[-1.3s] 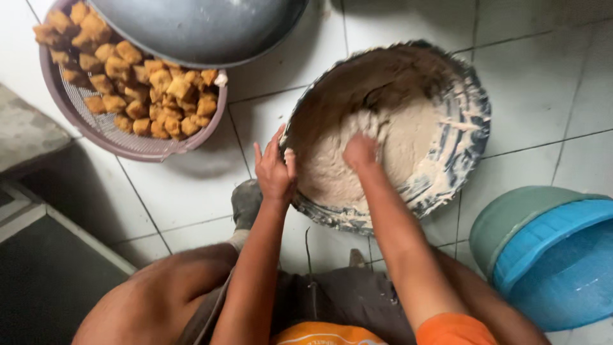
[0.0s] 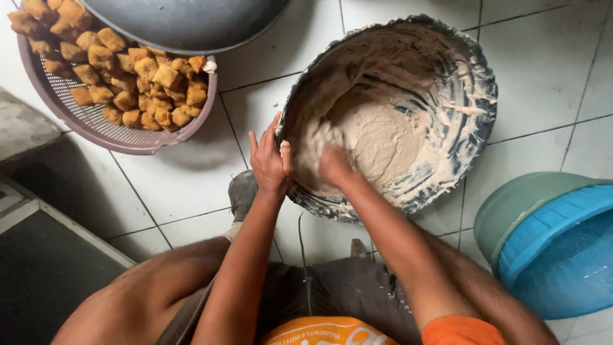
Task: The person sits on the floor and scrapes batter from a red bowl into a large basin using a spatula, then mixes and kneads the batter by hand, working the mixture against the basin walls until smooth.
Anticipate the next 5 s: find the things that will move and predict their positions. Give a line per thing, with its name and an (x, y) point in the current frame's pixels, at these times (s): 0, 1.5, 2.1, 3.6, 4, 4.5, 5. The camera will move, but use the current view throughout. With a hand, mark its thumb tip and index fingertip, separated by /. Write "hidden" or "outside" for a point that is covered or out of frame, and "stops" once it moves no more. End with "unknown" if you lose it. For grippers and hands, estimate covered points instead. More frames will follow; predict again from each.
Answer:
left hand: (286, 141)/(278, 114) (285, 140)/(278, 112) (276, 142)/(272, 114) (276, 138)/(273, 111) (286, 121)/(285, 87) (349, 328)/(372, 269) (349, 316)/(378, 260)
right hand: (317, 158)/(319, 152) (374, 74)/(387, 71) (300, 135)/(306, 109) (357, 159)/(358, 159) (378, 126)/(381, 123) (364, 114)/(368, 112) (348, 147)/(349, 145)

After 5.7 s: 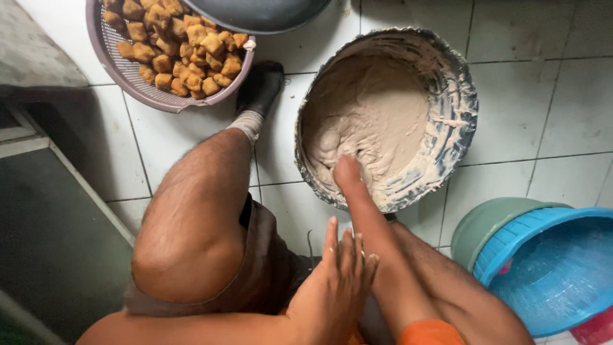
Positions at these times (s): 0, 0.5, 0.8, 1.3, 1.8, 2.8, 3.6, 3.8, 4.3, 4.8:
left hand: (362, 293)/(373, 250) (360, 297)/(375, 251) (360, 300)/(372, 249) (359, 281)/(370, 235) (358, 288)/(368, 247) (349, 282)/(357, 254) (344, 291)/(356, 258) (341, 299)/(356, 264) (341, 290)/(353, 256) (330, 289)/(343, 263)
right hand: (337, 160)/(339, 159) (386, 139)/(387, 141) (346, 158)/(351, 161) (347, 157)/(348, 157) (387, 135)/(391, 130) (320, 159)/(318, 155) (352, 139)/(359, 138) (368, 111)/(379, 108) (333, 147)/(338, 145) (347, 167)/(351, 164)

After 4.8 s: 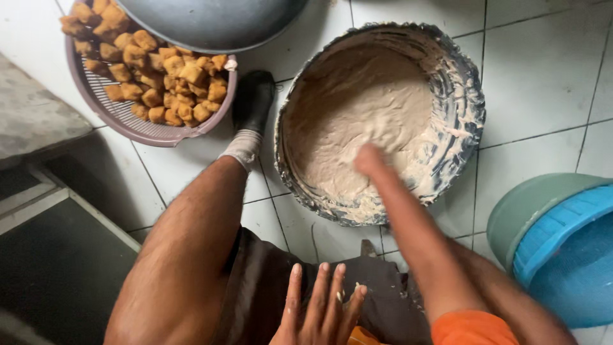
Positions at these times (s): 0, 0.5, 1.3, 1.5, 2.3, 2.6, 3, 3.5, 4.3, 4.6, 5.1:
left hand: (346, 308)/(356, 280) (339, 298)/(348, 276) (340, 300)/(345, 279) (341, 303)/(351, 280) (339, 308)/(352, 285) (344, 305)/(353, 281) (337, 313)/(352, 287) (335, 314)/(348, 286) (344, 312)/(357, 287) (342, 309)/(353, 284) (337, 322)/(352, 279)
right hand: (361, 158)/(366, 153) (374, 99)/(380, 97) (334, 111)/(336, 108) (365, 99)/(367, 95) (383, 116)/(384, 111) (328, 146)/(328, 147) (401, 93)/(406, 93) (391, 102)/(394, 97) (403, 96)/(415, 87) (397, 110)/(407, 98) (401, 111)/(419, 100)

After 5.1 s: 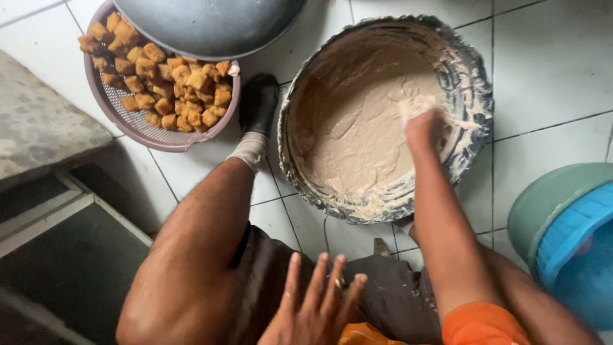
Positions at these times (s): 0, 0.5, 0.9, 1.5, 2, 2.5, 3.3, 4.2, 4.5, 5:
left hand: (344, 317)/(358, 274) (305, 235)/(315, 206) (297, 130)/(290, 99) (278, 120)/(279, 103) (275, 120)/(277, 102) (281, 120)/(281, 102) (282, 117)/(283, 100) stops
right hand: (410, 105)/(428, 93) (376, 118)/(378, 114) (376, 130)/(377, 125) (423, 107)/(429, 105) (298, 149)/(303, 139) (398, 119)/(398, 120) (376, 96)/(388, 93) (337, 158)/(341, 158) (375, 134)/(378, 128) (331, 134)/(334, 132)

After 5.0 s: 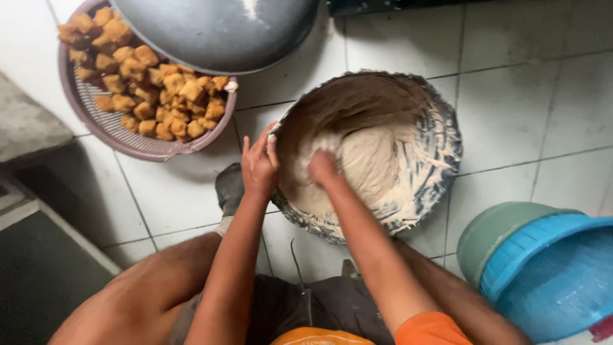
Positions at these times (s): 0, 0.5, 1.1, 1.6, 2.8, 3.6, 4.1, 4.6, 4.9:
left hand: (272, 136)/(275, 122) (274, 136)/(277, 121) (271, 138)/(274, 124) (272, 135)/(276, 120) (272, 135)/(276, 121) (271, 136)/(274, 122) (275, 128)/(276, 113) (276, 111)/(283, 82) (291, 100)/(300, 70)
right hand: (311, 157)/(313, 155) (389, 131)/(394, 129) (294, 134)/(308, 124) (363, 134)/(365, 128) (401, 131)/(407, 126) (352, 166)/(358, 162) (375, 147)/(379, 126) (401, 144)/(372, 134) (385, 147)/(383, 126)

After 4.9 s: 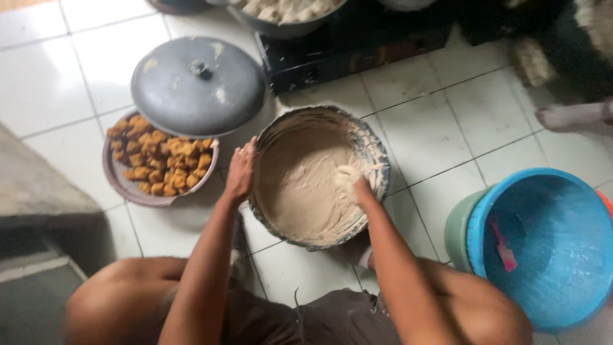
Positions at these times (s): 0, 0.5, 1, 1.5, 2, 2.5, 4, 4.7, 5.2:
left hand: (252, 146)/(257, 131) (276, 167)/(275, 153) (259, 200)/(241, 185) (255, 221)/(247, 209) (249, 203)/(245, 198) (251, 204)/(249, 198) (255, 205)/(254, 194) (254, 199)/(253, 189) (252, 198)/(252, 188)
right hand: (336, 174)/(333, 163) (351, 162)/(358, 155) (333, 173)/(339, 178) (354, 199)/(353, 203) (308, 195)/(308, 197) (336, 201)/(338, 203) (329, 208)/(331, 207) (281, 220)/(282, 227) (310, 207)/(324, 196)

